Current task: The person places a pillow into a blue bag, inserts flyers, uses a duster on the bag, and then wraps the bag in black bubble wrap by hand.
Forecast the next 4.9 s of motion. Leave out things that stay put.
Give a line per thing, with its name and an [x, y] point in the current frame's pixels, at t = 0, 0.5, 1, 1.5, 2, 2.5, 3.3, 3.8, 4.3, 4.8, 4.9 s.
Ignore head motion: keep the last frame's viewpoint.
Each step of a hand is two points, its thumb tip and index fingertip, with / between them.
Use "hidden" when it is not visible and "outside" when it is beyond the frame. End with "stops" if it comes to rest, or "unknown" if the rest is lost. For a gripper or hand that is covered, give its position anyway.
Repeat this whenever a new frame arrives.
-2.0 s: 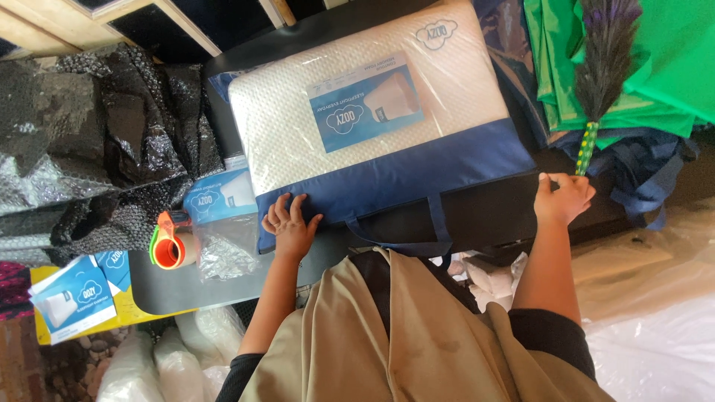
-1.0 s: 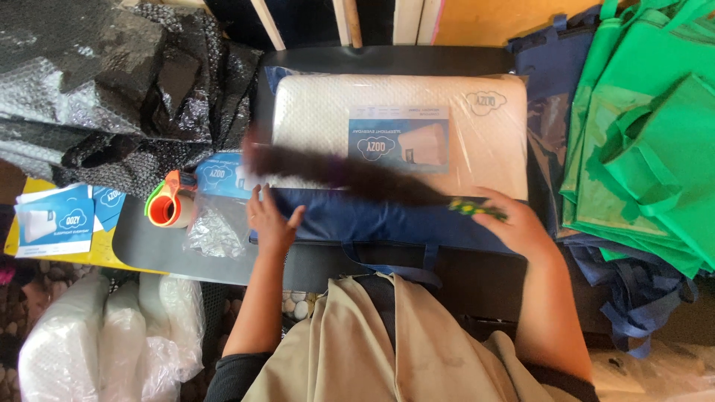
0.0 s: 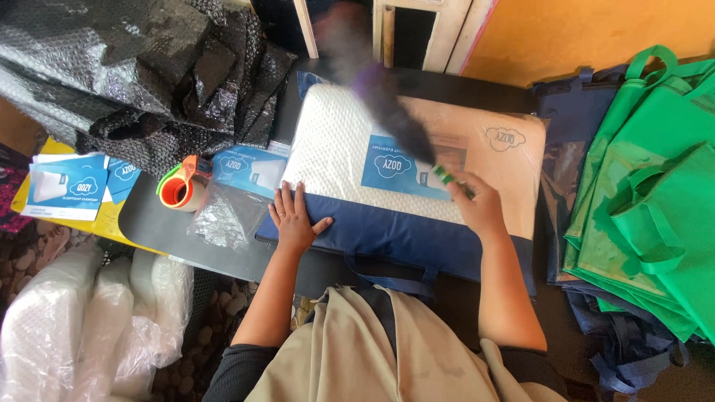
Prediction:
pillow in blue carry bag: [408, 179] [408, 179] [408, 179] [408, 179] [408, 179] [408, 179] [408, 179] [408, 179] [413, 179] [427, 166] [428, 166]
feather duster: [385, 106] [401, 113] [495, 140] [475, 150] [446, 172] [488, 220] [576, 164] [558, 169] [598, 166] stops
left hand: [333, 220]/[300, 185] [332, 220]/[300, 184] [332, 219]/[300, 183] [331, 219]/[299, 184] [331, 220]/[299, 184] [330, 218]/[299, 185] [330, 218]/[299, 186] [332, 218]/[300, 186] [307, 218]/[270, 204] [295, 188]/[283, 186] [275, 165]/[266, 164]
right hand: [446, 183]/[448, 173] [452, 187]/[453, 180] [514, 215]/[516, 207] [517, 218]/[515, 207] [513, 224]/[510, 215] [561, 278]/[550, 267] [585, 264]/[584, 260] [582, 271]/[580, 267] [490, 279]/[520, 268] [533, 244]/[547, 248] [563, 232]/[570, 232]

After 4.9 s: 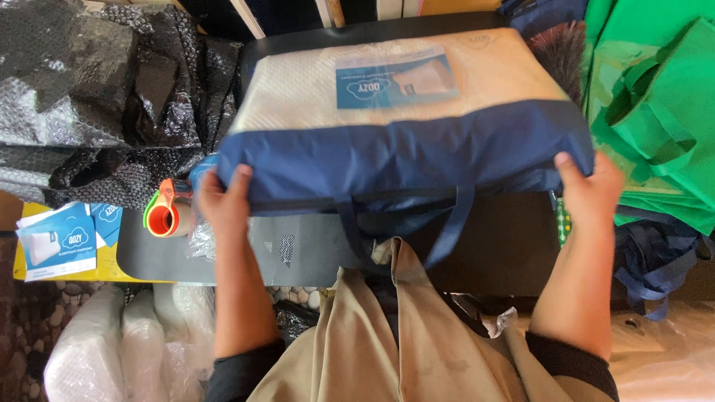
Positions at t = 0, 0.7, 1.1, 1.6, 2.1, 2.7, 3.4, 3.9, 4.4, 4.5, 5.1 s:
pillow in blue carry bag: [402, 125] [394, 121] [384, 98] [382, 144] stops
feather duster: [561, 67] [561, 67] [561, 67] [565, 99] [557, 56] [336, 88] [316, 93] [368, 105] [427, 89] [477, 86] [465, 75]
left hand: [245, 168]/[236, 169] [220, 146]/[228, 137] [275, 154]/[257, 162] [265, 202]/[246, 203] [326, 198]/[299, 170] stops
right hand: [562, 156]/[568, 154] [567, 131]/[578, 105] [502, 155]/[516, 157] [543, 210]/[560, 202] [528, 180]/[549, 170] [422, 132]/[420, 120] [420, 145]/[417, 134] [430, 146]/[430, 137] [507, 140]/[508, 137] [512, 141]/[518, 133] [516, 143]/[515, 132]

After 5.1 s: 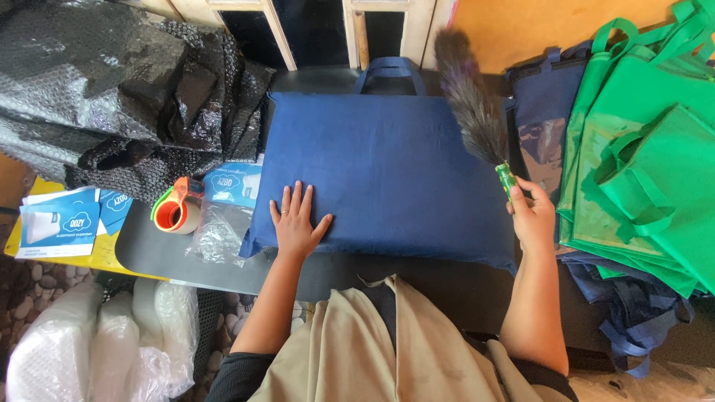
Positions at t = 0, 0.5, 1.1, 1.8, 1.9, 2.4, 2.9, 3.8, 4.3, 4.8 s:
pillow in blue carry bag: [383, 176] [383, 176] [383, 176] [383, 176] [383, 176] [383, 176] [383, 176] [643, 191] [615, 187] [546, 184]
feather duster: [478, 114] [455, 125] [546, 153] [547, 154] [497, 150] [616, 150] [650, 181] [621, 291] hidden hidden
left hand: [331, 215]/[311, 188] [330, 216]/[310, 188] [330, 216]/[311, 188] [330, 216]/[311, 188] [330, 216]/[310, 188] [330, 216]/[311, 188] [322, 212]/[302, 185] [488, 246]/[486, 206] [396, 255]/[396, 244] [254, 247]/[257, 239]
right hand: [513, 187]/[513, 178] [516, 198]/[514, 190] [580, 236]/[580, 237] [574, 232]/[575, 232] [566, 244]/[565, 238] [620, 244]/[628, 237] [595, 275]/[637, 271] unknown

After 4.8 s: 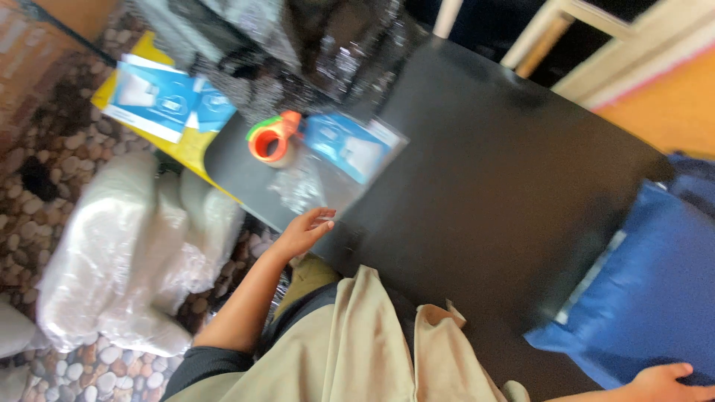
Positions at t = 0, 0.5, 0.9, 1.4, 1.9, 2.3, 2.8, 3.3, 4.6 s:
pillow in blue carry bag: [654, 296] hidden hidden hidden hidden hidden hidden hidden [632, 317]
black bubble wrap sheet: hidden [213, 91] [213, 91] [129, 6] [133, 16] [108, 24] [34, 64] outside [340, 185]
left hand: [333, 224]/[335, 214] [199, 175]/[203, 171] [175, 183]/[183, 180] [160, 92]/[167, 93] [195, 54]/[205, 58] [168, 70]/[172, 74] [82, 154]/[93, 147] [61, 209]/[53, 191] [296, 197]/[287, 158]
right hand: [662, 331]/[701, 345] [240, 168]/[232, 154] [169, 115]/[158, 101] [183, 46]/[197, 52] [184, 61]/[218, 68] [181, 47]/[198, 58] [212, 75]/[235, 82] [166, 104]/[172, 90] [395, 256]/[389, 242]

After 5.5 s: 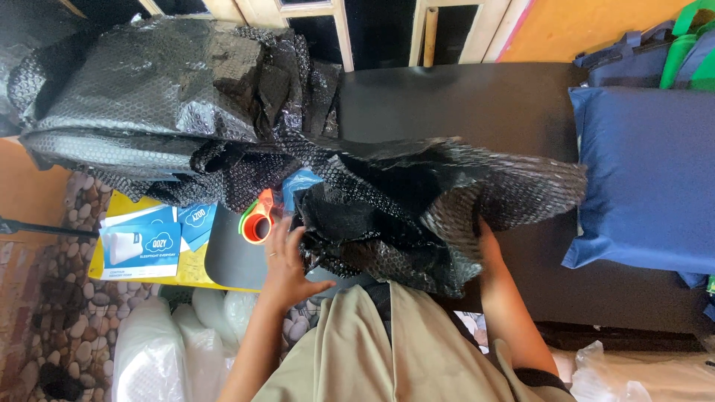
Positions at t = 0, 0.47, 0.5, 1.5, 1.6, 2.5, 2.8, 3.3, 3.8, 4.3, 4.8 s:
black bubble wrap sheet: [408, 212] [365, 212] [365, 212] [337, 188] [336, 188] [302, 190] [301, 177] [314, 173] [315, 183] [329, 195] [332, 204]
left hand: [335, 284]/[305, 227] [413, 270]/[394, 215] [398, 257]/[389, 217] [167, 267]/[158, 288] [159, 271]/[132, 300] [113, 166]/[104, 166] [102, 134]/[49, 143] [338, 234]/[326, 199] [316, 260]/[307, 225] [359, 282]/[358, 249] [350, 276]/[338, 248]
right hand: [477, 215]/[461, 221] [435, 224]/[421, 229] [437, 221]/[423, 226] [507, 254]/[531, 268] [507, 257]/[558, 255] [469, 202]/[485, 190] [469, 190]/[492, 191] [507, 197]/[518, 192] [505, 215]/[523, 196] [537, 265]/[538, 258] [547, 308]/[551, 317]

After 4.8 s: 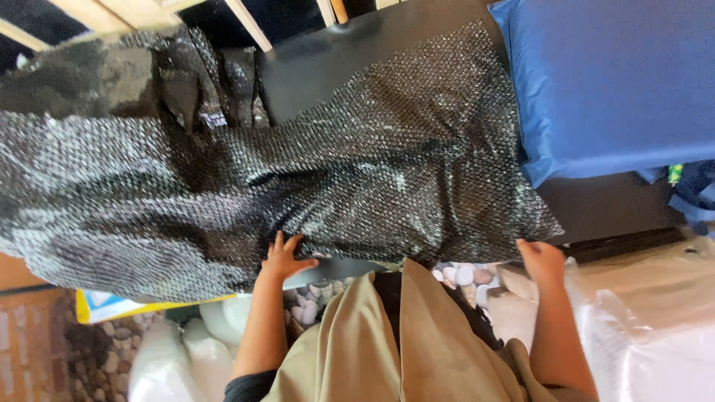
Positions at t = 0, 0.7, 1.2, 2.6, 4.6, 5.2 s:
pillow in blue carry bag: [626, 84] [635, 86] [713, 34] [478, 91] [444, 131] [417, 130]
black bubble wrap sheet: [279, 195] [301, 185] [353, 150] [190, 174] stops
left hand: [316, 260]/[300, 235] [378, 201]/[376, 177] [452, 162]/[436, 115] [328, 210]/[298, 185] [352, 192]/[325, 189] [324, 195]/[297, 190]
right hand: [516, 239]/[524, 247] [541, 119]/[568, 122] [695, 28]/outside unknown

